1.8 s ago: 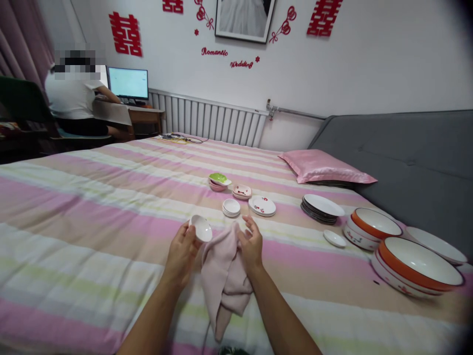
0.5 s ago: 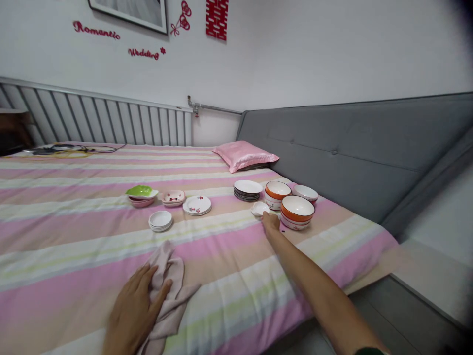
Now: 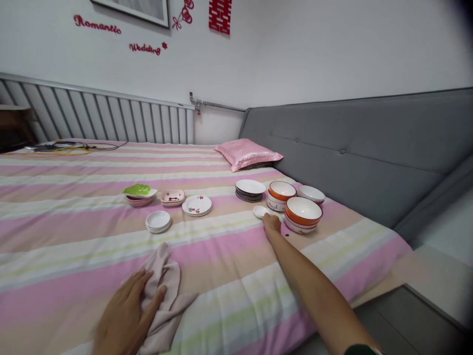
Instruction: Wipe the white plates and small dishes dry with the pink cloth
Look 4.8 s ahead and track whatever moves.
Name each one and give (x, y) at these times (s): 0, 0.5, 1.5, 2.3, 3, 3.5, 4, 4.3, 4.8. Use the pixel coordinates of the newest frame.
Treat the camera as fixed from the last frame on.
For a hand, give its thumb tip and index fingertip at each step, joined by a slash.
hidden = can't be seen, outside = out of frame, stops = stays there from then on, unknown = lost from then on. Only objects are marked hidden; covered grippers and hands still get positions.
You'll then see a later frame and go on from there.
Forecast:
pink cloth: (164, 296) (164, 296) (164, 296) (164, 296) (164, 296) (150, 321) (188, 255) (197, 244) (197, 243)
left hand: (161, 291)/(152, 274) (155, 293)/(149, 277) (142, 303)/(145, 287) (143, 301)/(146, 287) (141, 301)/(148, 289) (119, 269)/(124, 263) (154, 220)/(147, 222) (152, 218)/(152, 218) (154, 207)/(153, 209)
right hand: (266, 215)/(268, 216) (263, 229)/(262, 241) (271, 302)/(269, 280) (271, 291)/(270, 282) (262, 274)/(263, 278) (160, 271)/(143, 268) (212, 214)/(208, 211) (216, 208)/(216, 205) (217, 204)/(217, 202)

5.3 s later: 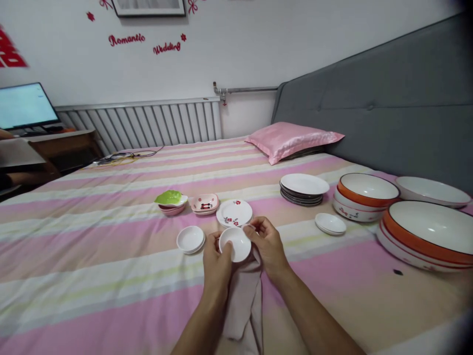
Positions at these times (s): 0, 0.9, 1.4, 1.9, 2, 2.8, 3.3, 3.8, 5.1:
small white dish: (235, 244) (241, 250) (238, 249) (236, 248) (236, 247) (238, 251) (240, 253) (231, 247) (235, 240)
left hand: (230, 242)/(225, 234) (239, 243)/(240, 235) (234, 240)/(235, 233) (231, 240)/(232, 233) (229, 239)/(231, 234) (233, 242)/(235, 237) (236, 240)/(239, 236) (227, 238)/(228, 234) (232, 240)/(227, 227)
right hand: (247, 226)/(253, 225) (247, 236)/(244, 222) (245, 233)/(240, 227) (237, 239)/(230, 227) (245, 231)/(236, 223) (246, 227)/(242, 227) (240, 237)/(243, 237) (237, 239)/(237, 236) (245, 227)/(241, 220)

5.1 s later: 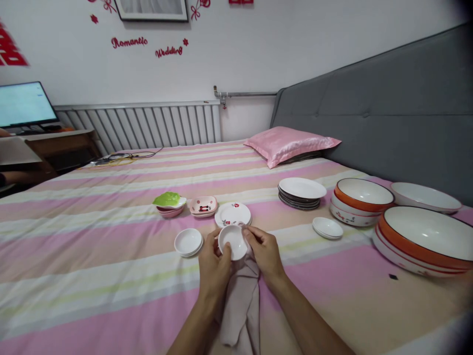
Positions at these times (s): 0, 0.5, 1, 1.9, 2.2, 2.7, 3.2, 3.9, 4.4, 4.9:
pink cloth: (242, 297) (253, 267) (250, 287) (249, 291) (249, 292) (249, 292) (248, 296) (249, 295) (247, 293) (246, 290)
left hand: (231, 243)/(226, 230) (230, 242)/(226, 232) (228, 242)/(225, 231) (230, 241)/(231, 230) (231, 242)/(235, 229) (232, 243)/(227, 227) (228, 245)/(232, 230) (237, 246)/(234, 232) (215, 241)/(220, 230) (221, 241)/(224, 226)
right hand: (244, 230)/(240, 223) (282, 211)/(278, 209) (249, 225)/(241, 223) (237, 238)/(234, 236) (242, 238)/(235, 233) (239, 240)/(236, 241) (244, 238)/(237, 229) (244, 235)/(239, 233) unknown

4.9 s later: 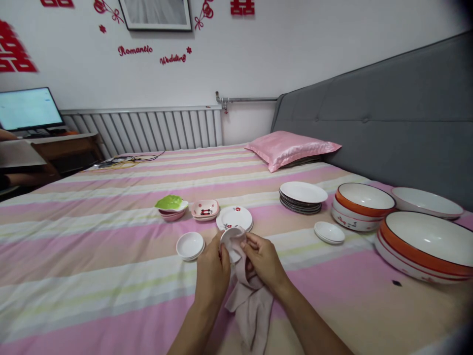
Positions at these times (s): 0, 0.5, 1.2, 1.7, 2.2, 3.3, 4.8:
small white dish: (234, 244) (238, 249) (240, 247) (237, 269) (242, 251) (234, 276) (235, 260)
pink cloth: (249, 295) (250, 296) (251, 298) (252, 309) (253, 305) (251, 314) (249, 306)
left hand: (224, 244)/(227, 230) (232, 246)/(238, 234) (238, 252)/(240, 248) (228, 273)/(236, 274) (240, 263)/(244, 264) (229, 279)/(234, 286) (234, 262)/(235, 267)
right hand: (242, 242)/(236, 234) (245, 243)/(241, 245) (251, 238)/(246, 240) (241, 253)/(235, 256) (249, 240)/(243, 241) (238, 258)/(235, 263) (245, 248)/(237, 247)

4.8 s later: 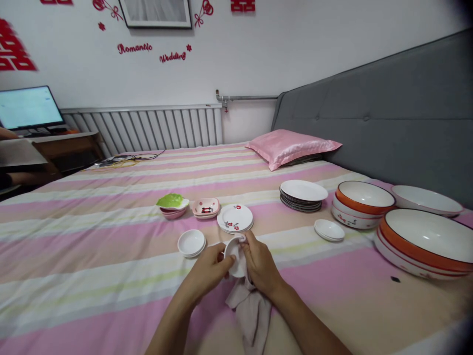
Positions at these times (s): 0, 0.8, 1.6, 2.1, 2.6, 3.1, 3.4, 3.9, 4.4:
small white dish: (236, 256) (225, 246) (244, 241) (250, 243) (252, 240) (243, 251) (246, 251) (243, 256) (240, 253)
left hand: (235, 258)/(236, 263) (227, 253)/(225, 252) (232, 246)/(237, 239) (234, 248)/(242, 238) (248, 255)/(237, 225) (261, 251)/(248, 239) (263, 255)/(254, 238) (260, 281)/(247, 238) (256, 254)/(251, 252)
right hand: (245, 245)/(238, 243) (241, 246)/(227, 237) (250, 238)/(243, 224) (249, 241)/(243, 230) (257, 236)/(256, 222) (255, 247)/(247, 230) (251, 247)/(247, 229) (246, 243)/(241, 234) (249, 246)/(242, 235)

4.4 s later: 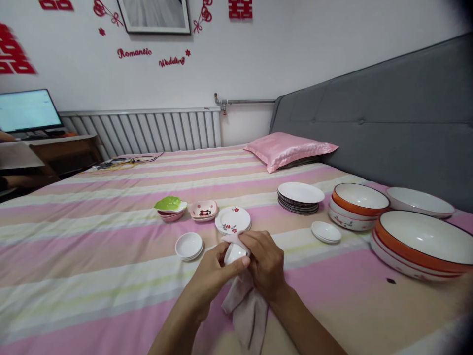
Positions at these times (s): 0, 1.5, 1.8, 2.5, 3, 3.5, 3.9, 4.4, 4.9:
small white dish: (236, 256) (228, 245) (234, 253) (224, 243) (219, 240) (220, 238) (225, 240) (223, 239) (231, 249)
left hand: (252, 256)/(247, 255) (223, 236)/(230, 233) (235, 245)/(240, 243) (219, 236)/(224, 233) (221, 238)/(225, 230) (226, 240)/(225, 224) (238, 255)/(226, 221) (237, 251)/(222, 219) (240, 268)/(234, 226)
right hand: (246, 249)/(239, 238) (246, 241)/(246, 239) (249, 246)/(242, 248) (237, 249)/(223, 239) (235, 253)/(221, 246) (229, 255)/(220, 250) (236, 255)/(227, 256) (234, 253)/(222, 247) (241, 248)/(230, 242)

